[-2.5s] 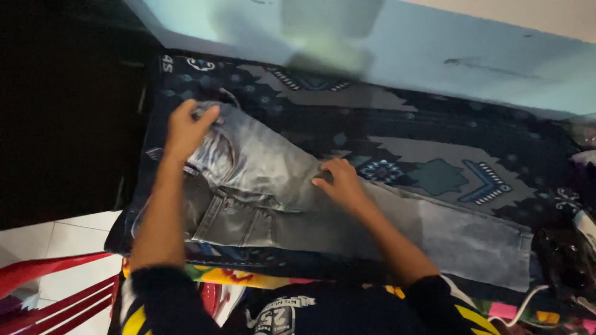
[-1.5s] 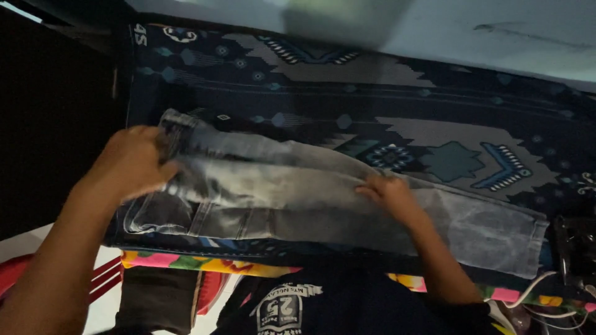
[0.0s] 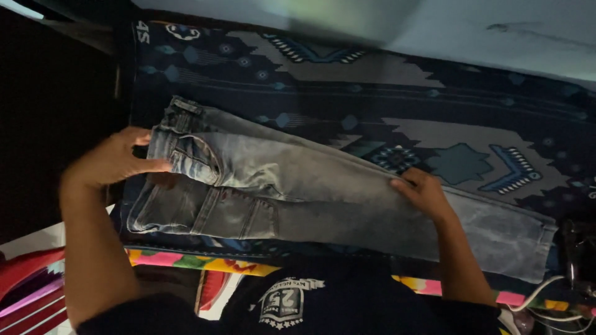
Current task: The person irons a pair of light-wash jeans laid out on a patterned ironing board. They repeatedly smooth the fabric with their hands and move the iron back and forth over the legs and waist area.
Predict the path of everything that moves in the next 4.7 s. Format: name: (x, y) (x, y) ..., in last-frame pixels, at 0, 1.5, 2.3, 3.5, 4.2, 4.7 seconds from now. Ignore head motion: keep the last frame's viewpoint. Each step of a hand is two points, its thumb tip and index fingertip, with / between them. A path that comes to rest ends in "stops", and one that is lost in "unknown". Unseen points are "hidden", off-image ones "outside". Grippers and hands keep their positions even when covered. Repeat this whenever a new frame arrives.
light-wash jeans: (321, 195) (325, 196) (325, 189) (353, 204) (353, 206) (359, 209)
left hand: (167, 168)/(157, 138) (186, 113)/(148, 106) (251, 107)/(224, 117) (325, 162)/(305, 132) (428, 258)/(433, 252) (430, 262)/(436, 255)
right hand: (396, 184)/(395, 184) (398, 180)/(409, 186) (471, 194)/(492, 207) (492, 222)/(511, 205) (538, 234)/(540, 221) (546, 233)/(556, 228)

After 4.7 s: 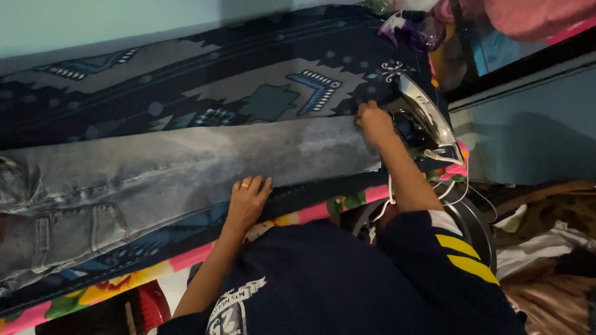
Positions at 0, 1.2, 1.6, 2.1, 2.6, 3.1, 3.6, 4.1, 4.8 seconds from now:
light-wash jeans: (177, 172) (177, 176) (174, 180) (174, 183) (172, 176) (158, 187) (148, 192) (144, 187) (115, 196)
left hand: (270, 189)/(270, 181) (119, 229)/(140, 238) (104, 236)/(122, 241) (93, 247)/(108, 252) (71, 257)/(78, 264) outside/(16, 272) (25, 269)/outside (53, 235)/(26, 239) (16, 277)/(32, 285)
right hand: (358, 123)/(362, 115) (360, 124)/(379, 119) (359, 131)/(376, 129) (361, 134)/(376, 135) (366, 130)/(387, 130) (261, 171)/(270, 155) (253, 174)/(261, 161) (244, 156)/(251, 149) outside/(1, 146)

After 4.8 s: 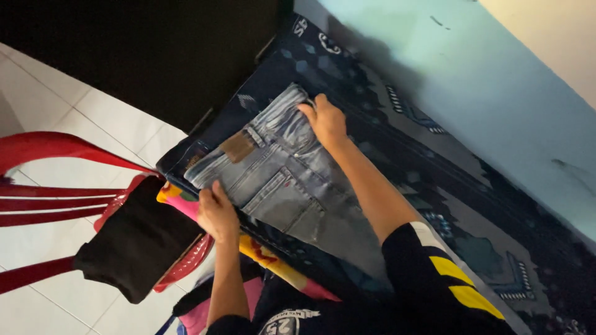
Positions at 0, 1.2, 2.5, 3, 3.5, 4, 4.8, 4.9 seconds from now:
light-wash jeans: (340, 214) (367, 205) (385, 231) (388, 239) (403, 252) (406, 258) (369, 225) (374, 227)
left hand: (218, 183)/(216, 196) (321, 124)/(318, 96) (388, 199)/(391, 182) (416, 188)/(391, 179) (403, 274)/(403, 243) (397, 312)/(410, 284) (438, 321)/(448, 293) (443, 325)/(453, 295)
right hand: (298, 108)/(317, 106) (321, 194)/(339, 164) (490, 300)/(504, 293) (517, 296)/(516, 311) outside outside outside outside

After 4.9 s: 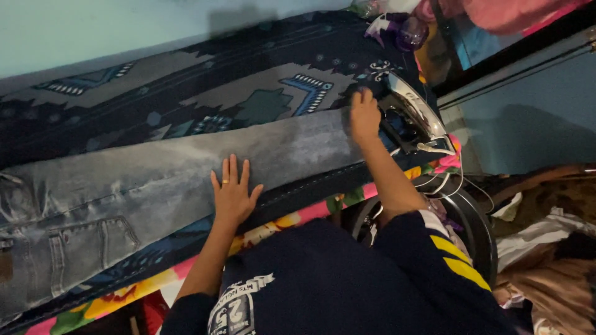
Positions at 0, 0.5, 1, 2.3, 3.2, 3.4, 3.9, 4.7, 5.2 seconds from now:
black and silver corded iron: (410, 114) (410, 114) (409, 115) (347, 147) (330, 138) (313, 144) (326, 126) (313, 125) (276, 136)
left hand: (263, 186)/(247, 161) (261, 170)/(246, 147) (267, 174)/(253, 149) (285, 179)/(269, 138) (283, 182)/(260, 139) (281, 182)/(258, 140) (272, 180)/(245, 142) (224, 151)/(208, 135) (206, 135)/(192, 146)
right hand: (355, 103)/(359, 98) (328, 136)/(341, 113) (390, 136)/(393, 124) (348, 136)/(361, 148) (328, 125)/(349, 134) (307, 135)/(327, 141) (318, 111)/(340, 114) (291, 126)/(319, 119) (264, 141)/(287, 124)

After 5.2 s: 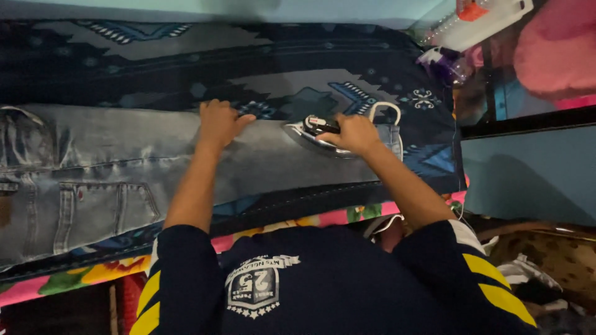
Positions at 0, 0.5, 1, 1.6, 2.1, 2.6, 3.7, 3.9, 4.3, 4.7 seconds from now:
black and silver corded iron: (322, 135) (305, 141) (309, 127) (308, 173) (330, 195) (341, 196) (403, 154) (376, 147) (303, 141) (283, 157)
left hand: (253, 117)/(233, 124) (246, 114)/(232, 122) (246, 116)/(232, 121) (250, 110)/(230, 118) (249, 110)/(230, 115) (247, 110)/(230, 114) (244, 110)/(231, 114) (238, 105)/(229, 104) (223, 209)/(228, 210) (164, 213)/(172, 216)
right hand: (317, 139)/(339, 127) (299, 151)/(322, 136) (296, 115)/(322, 112) (318, 183)/(324, 169) (343, 207)/(352, 191) (349, 207)/(357, 197) (406, 147)/(421, 154) (371, 149)/(397, 144) (303, 141)/(319, 131) (280, 167)/(301, 150)

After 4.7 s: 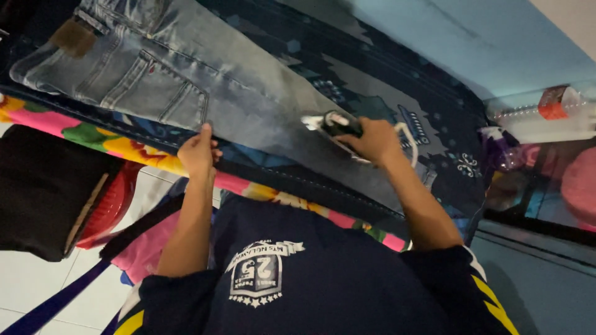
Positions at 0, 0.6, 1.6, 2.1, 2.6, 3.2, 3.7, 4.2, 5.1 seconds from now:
black and silver corded iron: (342, 133) (302, 148) (234, 125) (235, 140) (237, 116) (211, 108) (186, 93) (150, 84) (97, 83)
left hand: (207, 127)/(210, 135) (203, 129)/(204, 135) (202, 129)/(204, 134) (187, 119)/(191, 132) (180, 122)/(183, 129) (148, 116)/(156, 125) (134, 113)/(141, 119) (119, 107)/(123, 117) (114, 115)/(121, 116)
right hand: (336, 139)/(359, 137) (306, 153)/(326, 146) (237, 131)/(261, 123) (242, 146)/(259, 134) (232, 111)/(255, 107) (198, 95)/(230, 93) (175, 81)/(205, 75) (130, 71)/(162, 69) (67, 78)/(108, 68)

